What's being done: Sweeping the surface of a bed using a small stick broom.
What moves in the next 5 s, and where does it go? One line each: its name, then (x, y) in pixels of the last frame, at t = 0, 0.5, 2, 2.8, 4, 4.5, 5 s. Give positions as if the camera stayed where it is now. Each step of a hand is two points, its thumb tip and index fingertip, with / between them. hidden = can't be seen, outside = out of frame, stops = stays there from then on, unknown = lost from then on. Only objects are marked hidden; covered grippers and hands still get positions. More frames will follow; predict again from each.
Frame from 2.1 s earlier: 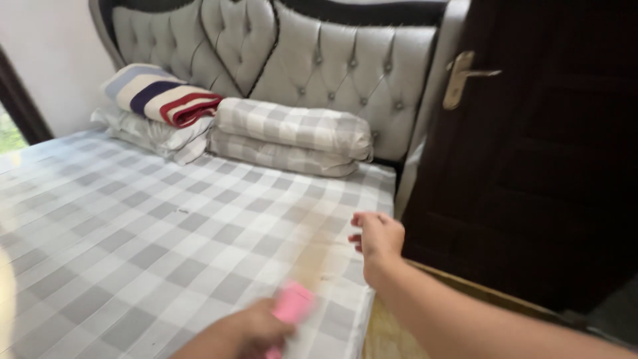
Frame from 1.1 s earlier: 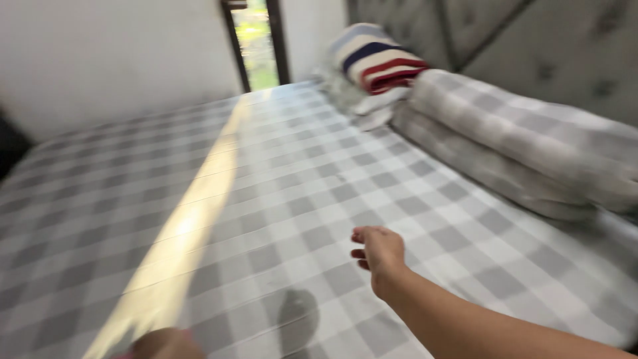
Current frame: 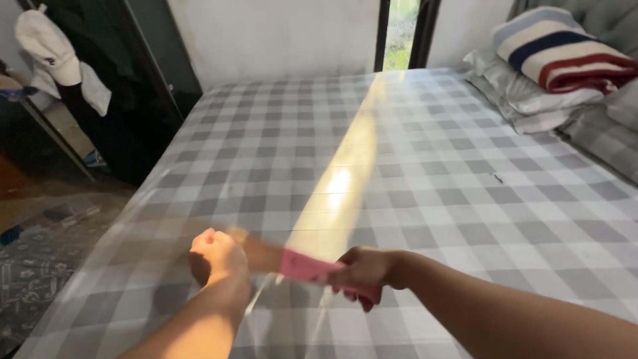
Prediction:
stick broom with pink handle: (257, 255) (265, 247) (297, 210) (239, 259) outside outside outside
left hand: (225, 242)/(234, 243) (179, 273)/(190, 276) (160, 328)/(158, 325) outside outside outside outside
right hand: (324, 283)/(338, 294) (294, 279)/(306, 295) (306, 264)/(312, 265) (285, 314)/(294, 309) outside outside outside

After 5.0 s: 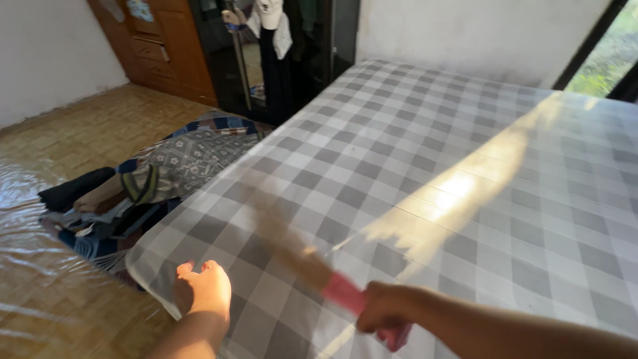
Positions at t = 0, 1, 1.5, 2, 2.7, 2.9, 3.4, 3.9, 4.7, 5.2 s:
stick broom with pink handle: (307, 267) outside (419, 252) (453, 167) (349, 189) (341, 169) outside (369, 176) (490, 205) (480, 217)
left hand: (208, 268)/(190, 266) (467, 220)/(449, 207) (434, 194)/(420, 184) (412, 180)/(403, 171) (372, 190)/(360, 181) (357, 179)/(346, 169) (407, 196)/(396, 187) (396, 208)/(376, 200) (505, 244)/(491, 265) (491, 254)/(479, 275)
right hand: (361, 326)/(368, 324) outside (439, 307)/(436, 271) (464, 240)/(479, 213) (402, 248)/(383, 224) (405, 234)/(389, 198) (596, 332)/(622, 342) (426, 251)/(412, 209) (477, 260)/(481, 247) (464, 271)/(468, 258)

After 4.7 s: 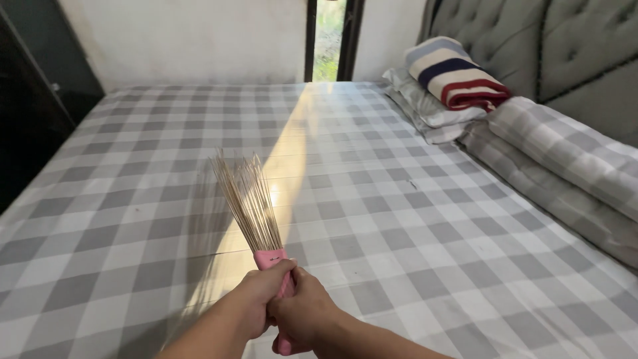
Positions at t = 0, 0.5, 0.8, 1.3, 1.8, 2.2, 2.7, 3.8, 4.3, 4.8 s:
stick broom with pink handle: (262, 234) (263, 245) (241, 221) (244, 200) (292, 226) (291, 271) (421, 296) (529, 326) (381, 261) (365, 253)
left hand: (292, 259)/(293, 282) (289, 271)/(291, 294) (271, 252)/(274, 268) (277, 234)/(266, 232) (313, 265)/(302, 257) (303, 337)/(269, 300) (360, 354)/(375, 302) outside/(465, 306) (368, 316)/(350, 256) (352, 310)/(333, 252)
right hand: (270, 306)/(272, 281) (268, 319)/(272, 293) (244, 295)/(258, 264) (283, 248)/(276, 238) (347, 281)/(347, 265) (390, 324)/(398, 296) (456, 316)/(475, 303) outside outside outside

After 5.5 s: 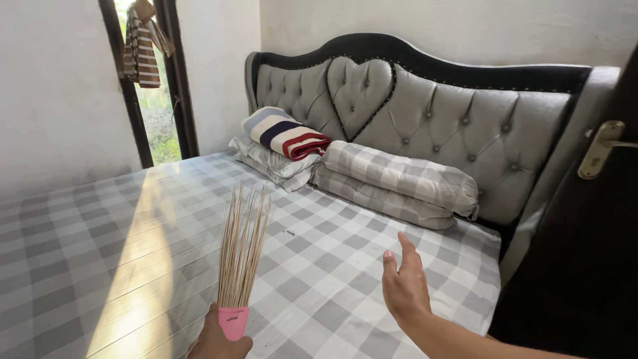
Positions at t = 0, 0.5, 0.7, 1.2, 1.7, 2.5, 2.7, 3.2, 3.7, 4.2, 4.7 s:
stick broom with pink handle: (236, 285) (220, 282) (205, 292) (202, 292) outside outside outside outside outside hidden outside
left hand: (244, 342)/(210, 305) (240, 327)/(202, 301) (201, 311)/(192, 320) (186, 336)/(134, 343) outside outside unknown
right hand: (389, 253)/(403, 236) (312, 283)/(317, 280) (210, 316)/(207, 351) (226, 322)/(228, 300) outside outside outside outside outside unknown

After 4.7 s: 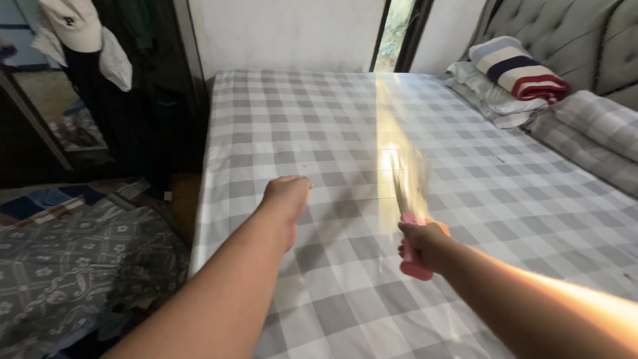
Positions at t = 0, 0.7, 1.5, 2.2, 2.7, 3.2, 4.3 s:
stick broom with pink handle: (412, 207) (333, 175) (309, 205) (263, 189) (249, 197) (225, 121) (237, 136)
left hand: (308, 188)/(294, 181) (250, 172)/(248, 166) (142, 180)/(161, 172) (132, 182)/(156, 176) (172, 115)/(188, 117) (148, 97)/(159, 100) (162, 93)/(169, 94)
right hand: (398, 225)/(405, 225) (311, 208)/(330, 193) (232, 245)/(268, 226) (176, 233)/(217, 205) (200, 201)/(225, 187) (184, 124)/(192, 95) (202, 130)/(208, 121)

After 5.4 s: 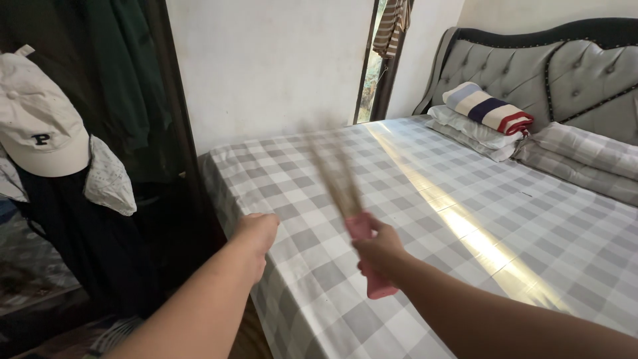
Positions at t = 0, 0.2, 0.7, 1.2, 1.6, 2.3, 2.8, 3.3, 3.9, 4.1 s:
stick broom with pink handle: (349, 204) (369, 248) (359, 216) (373, 234) (360, 240) stops
left hand: (276, 223)/(270, 217) (273, 224)/(270, 219) (274, 204)/(270, 199) (290, 179)/(289, 182) (317, 165)/(315, 167) (411, 140)/(418, 140) (397, 113)/(404, 113) (417, 120)/(423, 121) (414, 114)/(420, 115) (405, 110)/(410, 110)
right hand: (352, 248)/(360, 219) (359, 275)/(366, 274) (360, 256)/(369, 232) (362, 242)/(373, 235) (391, 268)/(409, 264) (485, 175)/(518, 193) (458, 127)/(485, 140) (486, 142)/(517, 158) (484, 135)/(506, 150) (471, 131)/(493, 145)

